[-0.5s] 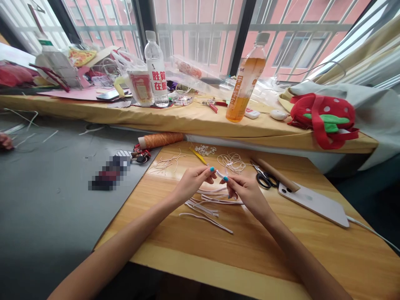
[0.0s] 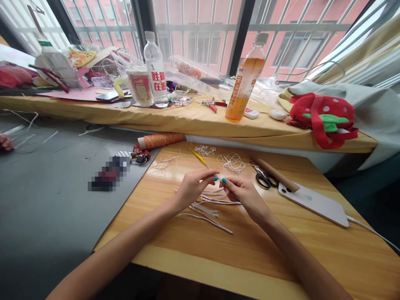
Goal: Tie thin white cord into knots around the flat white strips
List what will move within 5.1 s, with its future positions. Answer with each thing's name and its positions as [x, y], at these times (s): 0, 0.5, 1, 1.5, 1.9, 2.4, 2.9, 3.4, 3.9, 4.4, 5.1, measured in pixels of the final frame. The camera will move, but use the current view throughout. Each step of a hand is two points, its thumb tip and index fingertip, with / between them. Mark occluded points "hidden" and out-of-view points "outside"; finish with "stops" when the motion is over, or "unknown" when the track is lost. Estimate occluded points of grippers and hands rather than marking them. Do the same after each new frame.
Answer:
left hand: [215, 177]/[220, 174] [212, 177]/[219, 178] [214, 180]/[222, 181] [218, 179]/[221, 177] [219, 182]/[222, 179] [218, 179]/[219, 182] [217, 176]/[217, 185] [216, 178]/[219, 176] [214, 173]/[219, 178] [216, 176]/[217, 179] [210, 184]/[217, 186]
right hand: [222, 179]/[221, 188] [225, 178]/[222, 188] [224, 180]/[219, 187] [223, 180]/[220, 189] [222, 180]/[218, 188] [225, 180]/[230, 192] [221, 180]/[221, 190] [220, 183]/[214, 187] [224, 183]/[218, 179] [221, 186]/[216, 184] [219, 190]/[215, 194]

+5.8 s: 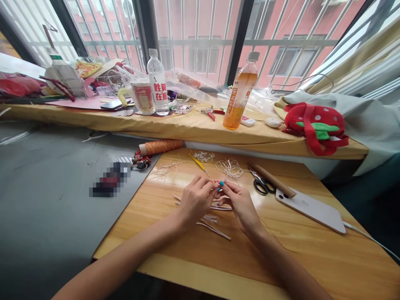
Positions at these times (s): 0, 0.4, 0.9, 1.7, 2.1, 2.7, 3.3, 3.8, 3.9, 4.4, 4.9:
left hand: [217, 190]/[219, 189] [215, 182]/[216, 185] [215, 185]/[214, 183] [211, 187]/[213, 190] [211, 184]/[215, 184] [215, 187]/[214, 188] [217, 191]/[217, 187] [219, 193]/[217, 190] [218, 191]/[217, 189] [218, 187]/[215, 184] [216, 187]/[217, 189]
right hand: [219, 184]/[214, 185] [212, 196]/[208, 202] [214, 192]/[215, 204] [216, 190]/[209, 190] [220, 187]/[214, 183] [219, 190]/[215, 192] [215, 191]/[215, 198] [216, 189]/[219, 197] [216, 190]/[218, 195] [214, 194]/[210, 188] [214, 194]/[209, 200]

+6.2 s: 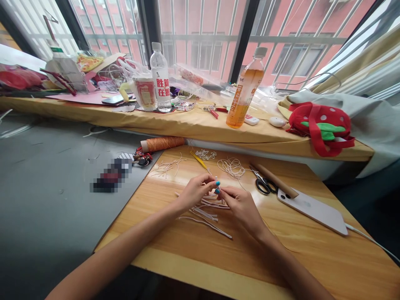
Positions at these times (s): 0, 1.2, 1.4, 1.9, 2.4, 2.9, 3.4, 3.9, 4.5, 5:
left hand: [219, 183]/[217, 187] [214, 179]/[212, 183] [215, 177]/[217, 181] [221, 187]/[221, 190] [221, 184]/[220, 186] [218, 186]/[223, 182] [215, 185]/[216, 191] [214, 187]/[214, 194] [212, 187]/[214, 193] [216, 193]/[221, 189]
right hand: [218, 190]/[216, 200] [217, 192]/[219, 205] [218, 190]/[218, 202] [218, 192]/[216, 203] [220, 189]/[226, 202] [220, 187]/[218, 197] [217, 194]/[215, 201] [220, 195]/[214, 196] [216, 193]/[221, 205] [216, 194]/[219, 204]

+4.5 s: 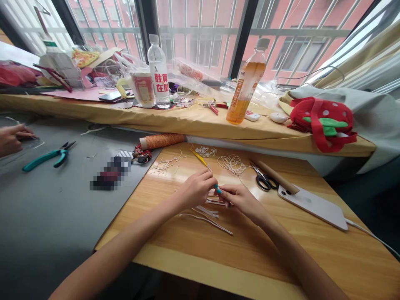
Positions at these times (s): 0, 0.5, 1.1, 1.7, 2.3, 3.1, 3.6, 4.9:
short folded flat white strip: [217, 189] [218, 189] [217, 191] [217, 188] [217, 187] [248, 166] [236, 174] [265, 192]
thin white cord: [232, 164] [232, 164] [232, 164] [232, 164] [232, 164] [232, 164] [232, 164] [261, 231]
left hand: [213, 184]/[214, 190] [217, 190]/[222, 186] [213, 192]/[212, 190] [214, 189]/[214, 188] [213, 185]/[215, 186] [214, 182]/[220, 178] [231, 162]/[230, 165] [214, 211]/[213, 212]
right hand: [217, 190]/[222, 202] [217, 191]/[220, 201] [217, 195]/[223, 205] [220, 189]/[216, 193] [221, 188]/[217, 193] [255, 172]/[249, 171] [239, 176]/[238, 164] [319, 206]/[311, 202]

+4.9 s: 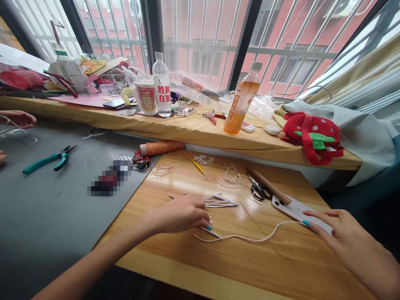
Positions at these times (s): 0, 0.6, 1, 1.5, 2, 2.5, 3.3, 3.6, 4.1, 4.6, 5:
thin white cord: [253, 240] [258, 244] [259, 249] [234, 243] [220, 205] [224, 208] [230, 214] [234, 212] [245, 226] [256, 235] [258, 237]
flat white strip bundle: [214, 198] [222, 199] [211, 191] [221, 195] [232, 201] [221, 196] [221, 210] [226, 218] [236, 234] stops
left hand: [208, 219]/[208, 220] [218, 194]/[219, 194] [211, 179]/[212, 179] [218, 187]/[221, 189] [224, 189]/[225, 186] [227, 185]/[227, 185] [218, 194]/[222, 190] [221, 203]/[227, 201] [232, 220]/[228, 214] [233, 230]/[234, 213] [230, 230]/[237, 219]
right hand: [307, 217]/[301, 212] [294, 205]/[285, 206] [263, 247]/[263, 251] [236, 229]/[235, 236] [224, 185]/[225, 186] [226, 187]/[225, 189] [229, 196]/[228, 202] [236, 206]/[237, 215] [242, 211]/[245, 222] [250, 218]/[251, 229] [248, 222]/[256, 235]

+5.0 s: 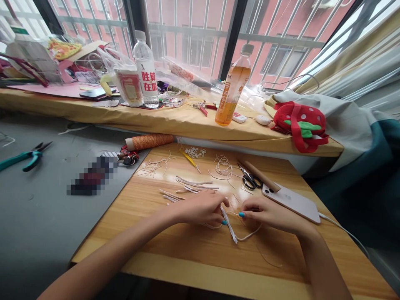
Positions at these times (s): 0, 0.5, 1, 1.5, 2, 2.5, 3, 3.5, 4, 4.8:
thin white cord: [250, 225] [252, 207] [242, 214] [240, 213] [242, 214] [242, 216] [243, 216] [239, 217] [241, 216] [243, 216]
flat white strip bundle: [229, 225] [233, 223] [229, 202] [226, 196] [226, 192] [223, 193] [222, 194] [219, 198] [225, 192] [221, 191]
left hand: [223, 221]/[229, 209] [222, 216]/[224, 213] [217, 201]/[220, 202] [222, 195]/[222, 193] [227, 201]/[228, 186] [226, 201]/[229, 187] [224, 201]/[227, 188] [216, 194]/[215, 196] [222, 191]/[222, 193] [220, 200]/[222, 191]
right hand: [240, 211]/[248, 223] [246, 193]/[245, 193] [234, 195]/[230, 196] [229, 197]/[222, 191] [231, 194]/[228, 185] [232, 196]/[224, 187] [231, 198]/[222, 194] [226, 202]/[216, 202] [232, 192]/[226, 191] [235, 192]/[226, 189]

